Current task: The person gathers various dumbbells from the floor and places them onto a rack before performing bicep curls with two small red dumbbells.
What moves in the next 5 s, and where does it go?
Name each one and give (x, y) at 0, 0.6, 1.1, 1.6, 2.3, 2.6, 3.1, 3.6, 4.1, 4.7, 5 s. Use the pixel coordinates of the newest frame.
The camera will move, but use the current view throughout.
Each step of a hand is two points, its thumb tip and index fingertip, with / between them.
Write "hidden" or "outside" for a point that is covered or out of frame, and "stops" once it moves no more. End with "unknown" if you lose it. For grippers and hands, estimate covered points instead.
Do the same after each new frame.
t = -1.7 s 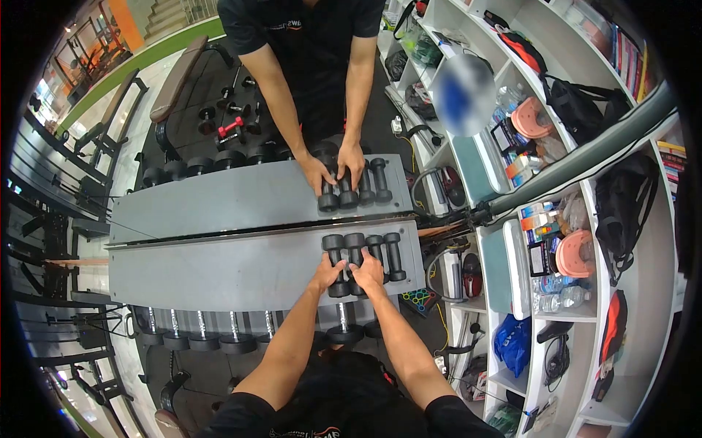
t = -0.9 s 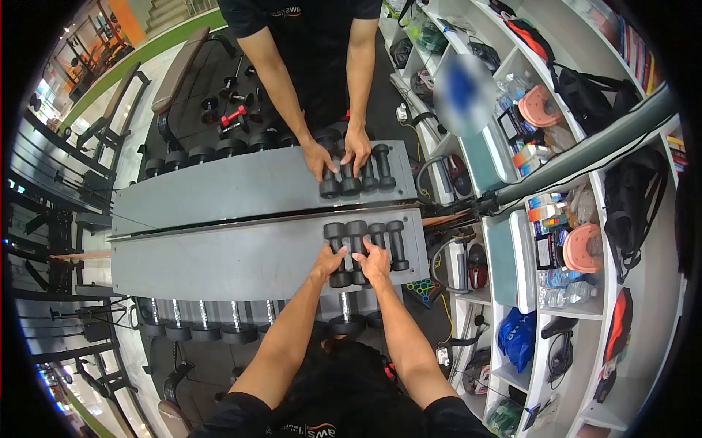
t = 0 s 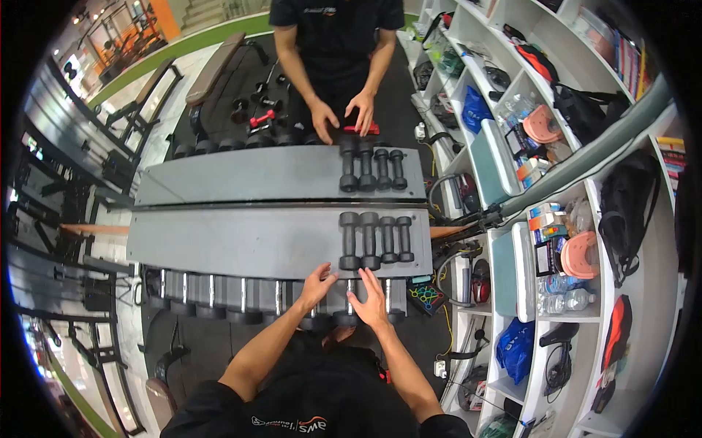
left hand: (337, 275)/(328, 264) (260, 325)/(257, 311) (207, 390)/(206, 379) (217, 431)/(217, 427) outside outside outside outside outside outside outside
right hand: (350, 294)/(362, 270) (285, 336)/(285, 304) unknown

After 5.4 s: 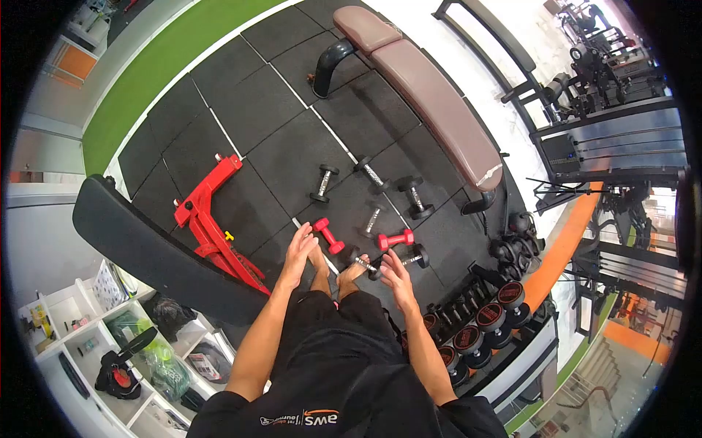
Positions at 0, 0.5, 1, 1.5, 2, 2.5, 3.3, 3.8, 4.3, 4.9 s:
black 2.5 kg dumbbell with chrome handle: (324, 183) (324, 183) (324, 183) (324, 183) (324, 185) (328, 186) (341, 220) (357, 246) (407, 278) (399, 328)
black 2.5 kg dumbbell with chrome handle: (372, 220) (372, 220) (372, 220) (373, 220) (371, 222) (371, 220) (370, 229) (387, 258) (459, 304) (439, 404)
right hand: (384, 268)/(391, 250) (370, 248)/(386, 230) (364, 219)/(380, 217) (367, 212)/(374, 216) (370, 213)/(370, 217) (371, 212)/(371, 216) (367, 220)/(369, 224) (383, 248)/(382, 250) (456, 290)/(456, 309) (447, 394)/(447, 392)

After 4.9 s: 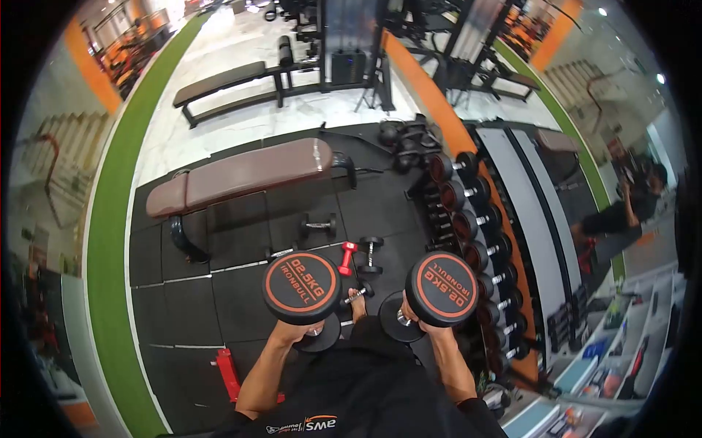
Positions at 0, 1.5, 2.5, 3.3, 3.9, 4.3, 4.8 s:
black 2.5 kg dumbbell with chrome handle: (308, 310) (508, 264) (567, 238) (577, 264) (578, 266) (574, 269) (567, 266)
black 2.5 kg dumbbell with chrome handle: (424, 303) (571, 336) (584, 299) (584, 339) (586, 313) (569, 304) (558, 300)
left hand: (326, 306)/(318, 312) (516, 266)/(515, 266) (575, 247)/(571, 240) (581, 271)/(580, 268) (583, 271)/(582, 269) (579, 274)/(578, 271) (572, 271)/(571, 268)
right hand: (410, 293)/(411, 292) (572, 323)/(567, 334) (587, 288)/(586, 295) (589, 329)/(588, 334) (589, 304)/(588, 309) (572, 295)/(572, 298) (561, 292)/(560, 292)

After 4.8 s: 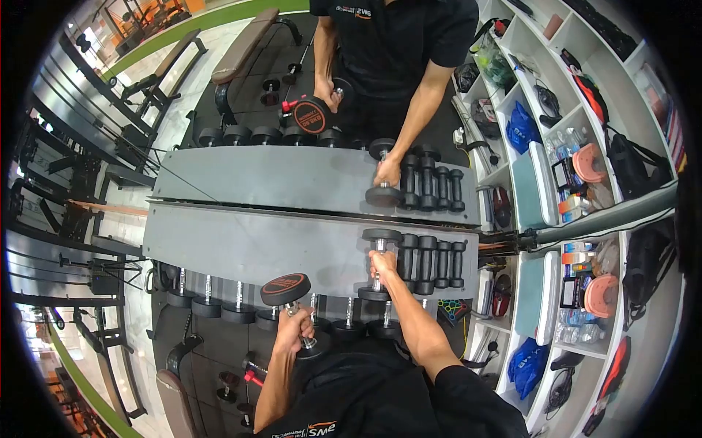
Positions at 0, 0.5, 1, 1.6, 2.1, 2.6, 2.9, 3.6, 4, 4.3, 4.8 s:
black 2.5 kg dumbbell with chrome handle: (297, 318) (316, 287) (335, 261) stops
left hand: (311, 309)/(303, 316) (329, 279)/(322, 284) (349, 254)/(344, 259) (352, 255)/(348, 258) (345, 254)/(344, 260) (344, 255)/(345, 261) (344, 254)/(346, 260) (345, 251)/(340, 256) stops

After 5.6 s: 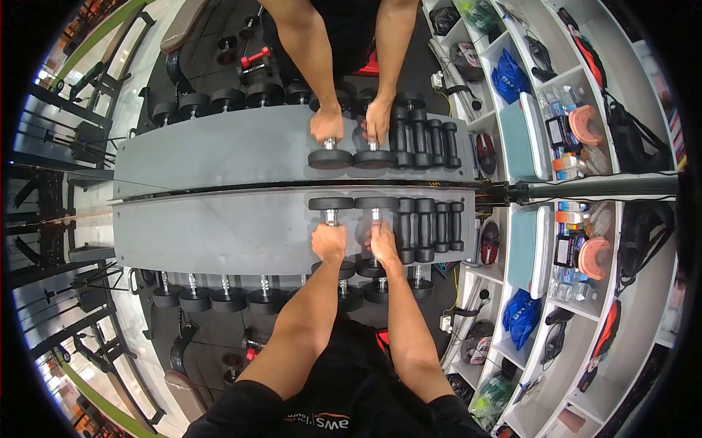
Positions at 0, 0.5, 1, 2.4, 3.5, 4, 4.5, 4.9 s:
right hand: (374, 221)/(374, 224) (377, 222)/(371, 224) (379, 220)/(380, 216) (379, 225)/(383, 218) (379, 222)/(383, 217) (377, 222)/(384, 216) (378, 228)/(385, 221) (402, 258)/(391, 258)

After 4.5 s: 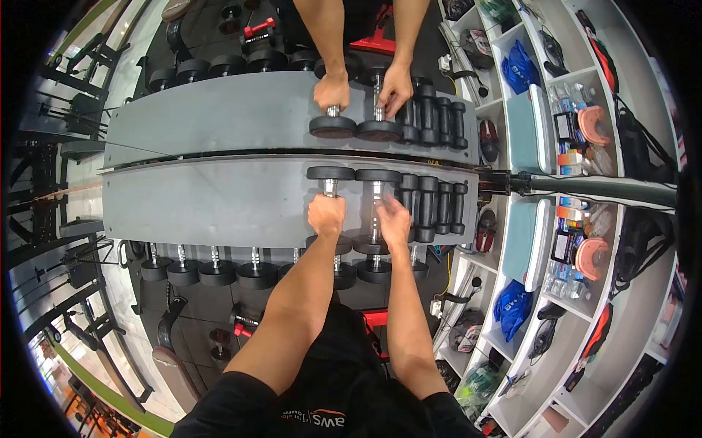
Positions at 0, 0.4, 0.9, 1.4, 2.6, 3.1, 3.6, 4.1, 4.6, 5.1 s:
left hand: (333, 200)/(329, 203) (333, 202)/(330, 203) (327, 209)/(311, 199) (286, 303)/(281, 285) (267, 425)/(264, 413) (287, 435)/(286, 425) outside/(287, 435) outside outside/(289, 437) (271, 432)/(279, 427)
right hand: (379, 202)/(387, 196) (406, 234)/(395, 233) (399, 303)/(395, 294) (387, 327)/(390, 300) (255, 410)/(237, 394) (245, 419)/(232, 408) (217, 420)/(211, 411) (242, 425)/(233, 416) (235, 422)/(225, 415) (233, 407)/(228, 404)

